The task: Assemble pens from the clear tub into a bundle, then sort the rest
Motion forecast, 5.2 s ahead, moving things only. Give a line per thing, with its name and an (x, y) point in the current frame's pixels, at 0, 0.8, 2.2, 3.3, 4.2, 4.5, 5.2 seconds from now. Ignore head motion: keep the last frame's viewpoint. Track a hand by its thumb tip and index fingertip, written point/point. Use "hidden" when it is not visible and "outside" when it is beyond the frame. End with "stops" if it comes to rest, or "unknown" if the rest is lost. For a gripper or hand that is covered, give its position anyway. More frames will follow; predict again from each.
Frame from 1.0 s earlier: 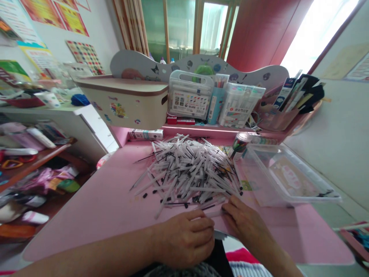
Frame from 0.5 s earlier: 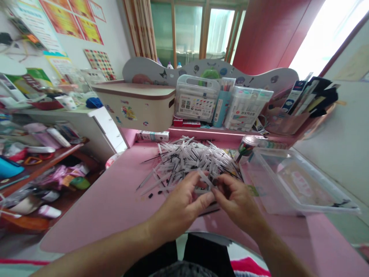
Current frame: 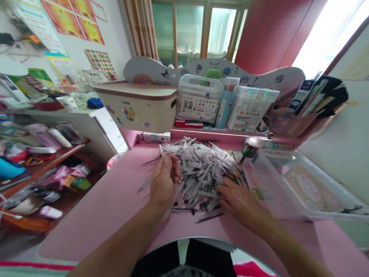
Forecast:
clear pen barrel: (163, 155) (180, 165) (196, 177) (196, 170) (183, 169) (188, 172) (196, 174)
small black pen tip: hidden hidden hidden hidden hidden (198, 183) (206, 173)
left hand: (172, 155)/(176, 160) (184, 162)/(188, 165) (202, 178)/(205, 171) (198, 177)/(201, 162) (188, 168)/(188, 159) (192, 170)/(194, 165) (202, 183)/(205, 190)
right hand: (225, 198)/(221, 199) (209, 158)/(210, 167) (238, 152)/(238, 156) (211, 180)/(209, 182) (190, 215)/(191, 218) (200, 188)/(195, 187) (208, 176)/(206, 173)

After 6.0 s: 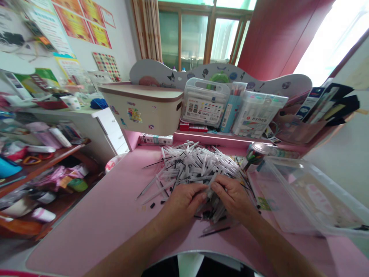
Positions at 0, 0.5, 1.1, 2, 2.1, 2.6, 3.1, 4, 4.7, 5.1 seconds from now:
clear pen barrel: (210, 185) (209, 187) (207, 187) (205, 179) (205, 180) (199, 171) (201, 173) (183, 165) (174, 162) (182, 170)
left hand: (206, 196)/(215, 198) (205, 195)/(214, 196) (204, 194)/(211, 196) (193, 184)/(199, 186) (193, 183)/(198, 186) (189, 175)/(194, 173) (194, 179)/(199, 178) (186, 170)/(189, 166) (185, 165)/(185, 166) (186, 165)/(184, 167)
right hand: (213, 183)/(217, 195) (213, 183)/(215, 193) (214, 186)/(212, 188) (221, 174)/(223, 185) (221, 175)/(221, 185) (220, 174)/(217, 183) (215, 176)/(214, 164) (213, 178)/(212, 171) (203, 183)/(201, 184) (207, 181)/(207, 182)

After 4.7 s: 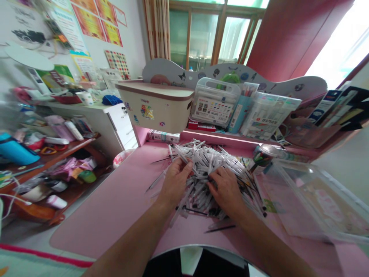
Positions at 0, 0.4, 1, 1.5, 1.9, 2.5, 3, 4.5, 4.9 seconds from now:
clear pen barrel: (183, 159) (190, 167) (194, 170) (197, 173) (197, 173) (259, 157) hidden hidden hidden
clear pen cap with black end: (210, 179) (213, 177) (212, 178) (212, 178) (210, 179) (277, 168) hidden hidden hidden
left hand: (194, 163)/(193, 163) (194, 162)/(192, 165) (201, 169)/(197, 168) (205, 171)/(199, 171) (205, 172)/(200, 172) (208, 175)/(203, 164) (206, 172)/(203, 166) (201, 170)/(200, 167) (201, 170)/(200, 166)
right hand: (209, 181)/(208, 182) (215, 180)/(214, 180) (214, 180)/(210, 177) (215, 182)/(209, 179) (215, 182)/(208, 181) (282, 180)/(274, 175) (306, 196)/(301, 200) (295, 185)/(290, 190) (288, 178)/(285, 182)

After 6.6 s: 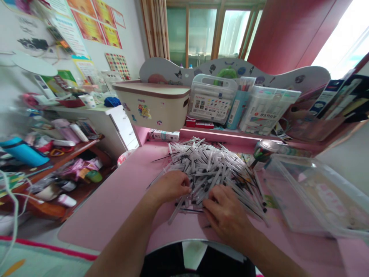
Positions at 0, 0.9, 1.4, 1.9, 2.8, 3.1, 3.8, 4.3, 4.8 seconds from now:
clear pen barrel: hidden (182, 173) (172, 157) (182, 159) (207, 176) (207, 175) (206, 177) (207, 177) (210, 180)
thin black pen refill: (194, 210) (195, 209) (214, 188) (219, 178) (234, 165) hidden hidden hidden hidden
left hand: (188, 189)/(190, 192) (182, 156)/(178, 159) (178, 155)/(178, 156) (184, 156)/(179, 157) (198, 185)/(201, 185) (200, 182)/(199, 180) (200, 187)/(200, 187) stops
right hand: (207, 206)/(206, 210) (206, 212)/(200, 214) (221, 195)/(218, 197) (224, 186)/(223, 185) (259, 168)/(244, 166) (236, 179)/(234, 180) (229, 185)/(223, 185) (229, 186)/(224, 187) (229, 182)/(227, 179)

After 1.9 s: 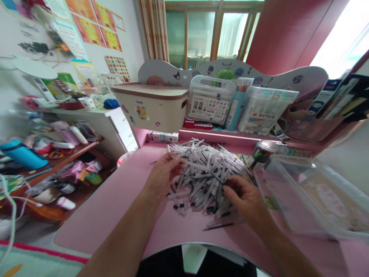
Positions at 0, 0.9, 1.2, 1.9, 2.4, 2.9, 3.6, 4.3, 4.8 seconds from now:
clear pen barrel: (180, 161) (206, 177) (205, 177) (205, 178) (205, 179) (209, 181) stops
thin black pen refill: (217, 179) (232, 167) hidden hidden hidden hidden hidden hidden hidden
left hand: (183, 157)/(177, 159) (196, 187)/(200, 186) (198, 183)/(198, 182) (199, 189)/(199, 188) (199, 188)/(199, 189) (199, 190)/(200, 191) (198, 188)/(201, 189) (196, 185)/(202, 186) (195, 185)/(201, 184)
right hand: (223, 188)/(222, 187) (258, 169)/(243, 168) (235, 180)/(233, 181) (229, 187)/(223, 187) (229, 188)/(224, 188) (228, 183)/(226, 181) (229, 182)/(230, 178) (230, 180)/(232, 190) (229, 181)/(229, 188)

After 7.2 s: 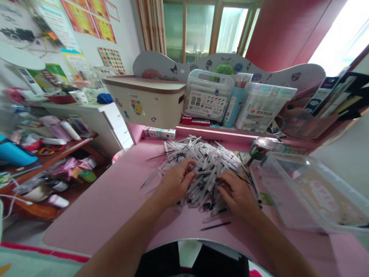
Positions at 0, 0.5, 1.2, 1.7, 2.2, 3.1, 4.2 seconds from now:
clear pen barrel: (192, 168) (186, 160) (194, 171) (195, 170) (200, 174) (198, 177) (301, 172)
clear pen cap with black end: hidden hidden (221, 177) (218, 180) (216, 179) (213, 183) hidden
left hand: (195, 173)/(197, 168) (193, 162)/(190, 166) (194, 165)/(189, 164) (195, 166)/(190, 168) (201, 171)/(199, 171) (207, 177)/(204, 178) (197, 169)/(197, 164)
right hand: (219, 185)/(215, 187) (215, 187)/(208, 189) (221, 183)/(218, 175) (216, 181)/(217, 177) (218, 182)/(211, 176) (217, 185)/(208, 186) (305, 181)/(306, 181)

